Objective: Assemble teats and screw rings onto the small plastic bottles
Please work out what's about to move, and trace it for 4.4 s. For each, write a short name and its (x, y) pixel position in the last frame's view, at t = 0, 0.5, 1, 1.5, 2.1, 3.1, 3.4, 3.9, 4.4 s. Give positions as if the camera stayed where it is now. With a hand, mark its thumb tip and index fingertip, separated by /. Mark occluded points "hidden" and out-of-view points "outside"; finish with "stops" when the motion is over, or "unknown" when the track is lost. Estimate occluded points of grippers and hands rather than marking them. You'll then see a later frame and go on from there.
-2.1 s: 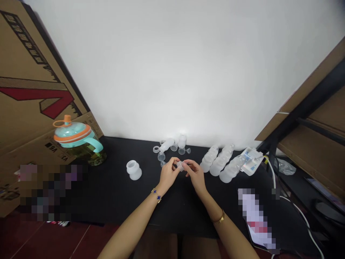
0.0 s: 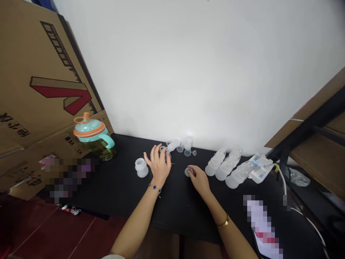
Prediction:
small translucent plastic bottle: (142, 168) (142, 168) (142, 168) (147, 163) hidden (177, 166) (181, 165) (185, 162) (179, 160)
left hand: (167, 153)/(167, 148) (164, 154)/(160, 149) (165, 154)/(160, 150) (161, 157)/(164, 150) (167, 159)/(175, 155) (182, 171)/(190, 168) (182, 169)/(169, 151) (182, 159)/(184, 155) (177, 154)/(179, 154)
right hand: (191, 171)/(187, 167) (190, 171)/(187, 167) (190, 170)/(187, 167) (190, 170)/(187, 167) (190, 170)/(187, 167) (183, 176)/(181, 165) (183, 175)/(185, 165) (186, 171)/(188, 163) (187, 170)/(188, 160)

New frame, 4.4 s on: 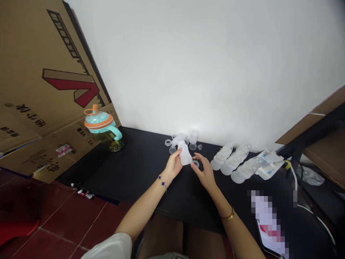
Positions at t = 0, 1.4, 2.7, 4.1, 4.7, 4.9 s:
clear screw ring with teat: (196, 164) (196, 160) (196, 160) (199, 157) stops
left hand: (183, 148)/(184, 147) (180, 147)/(184, 147) (186, 150)/(190, 150) stops
right hand: (193, 163)/(194, 154) (201, 157)/(200, 157) stops

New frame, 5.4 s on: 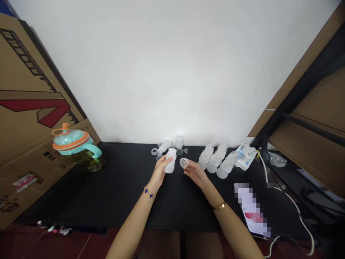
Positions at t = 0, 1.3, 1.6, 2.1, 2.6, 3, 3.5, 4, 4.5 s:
left hand: (173, 158)/(173, 156) (175, 158)/(177, 158) (175, 158)/(178, 158) (177, 159)/(180, 159) (175, 158)/(177, 158) (175, 158)/(175, 156) (176, 159)/(176, 157) (175, 158)/(179, 159) (175, 159)/(176, 157)

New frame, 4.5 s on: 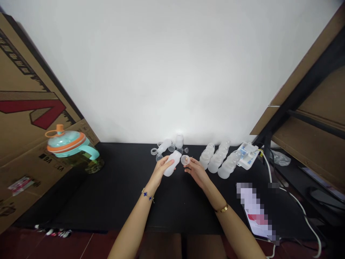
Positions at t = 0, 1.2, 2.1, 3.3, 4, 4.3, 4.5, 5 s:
small translucent plastic bottle: (172, 163) (174, 166) (175, 166) (176, 168) stops
left hand: (175, 159)/(176, 158) (177, 161)/(176, 159) (178, 163)/(177, 159) (182, 167)/(179, 161) (181, 164)/(182, 163) stops

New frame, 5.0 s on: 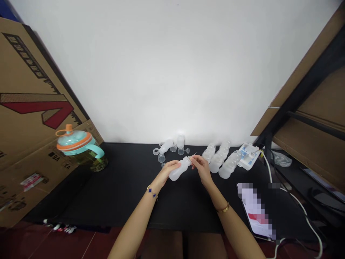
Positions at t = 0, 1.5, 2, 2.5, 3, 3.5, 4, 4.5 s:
left hand: (182, 163)/(183, 165) (182, 164)/(182, 163) (180, 161)/(184, 164) (181, 161)/(185, 164) (183, 165)/(185, 163) (185, 170)/(185, 164) (187, 172)/(184, 164) (187, 172)/(182, 162)

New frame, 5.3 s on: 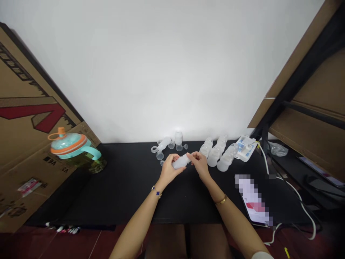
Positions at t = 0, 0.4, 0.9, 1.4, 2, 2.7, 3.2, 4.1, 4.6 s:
left hand: (185, 167)/(180, 159) (185, 168)/(180, 160) (182, 161)/(183, 159) (184, 165)/(187, 162) (185, 168)/(188, 164) (187, 169)/(188, 164) (187, 169)/(188, 163) (190, 174)/(188, 161) (187, 172)/(187, 161)
right hand: (187, 153)/(191, 159) (187, 153)/(191, 159) (189, 153)/(186, 153) (188, 154)/(186, 156) (188, 154)/(185, 155) (187, 154)/(185, 154) (187, 154)/(185, 153) (189, 154)/(196, 163) (189, 154)/(197, 162)

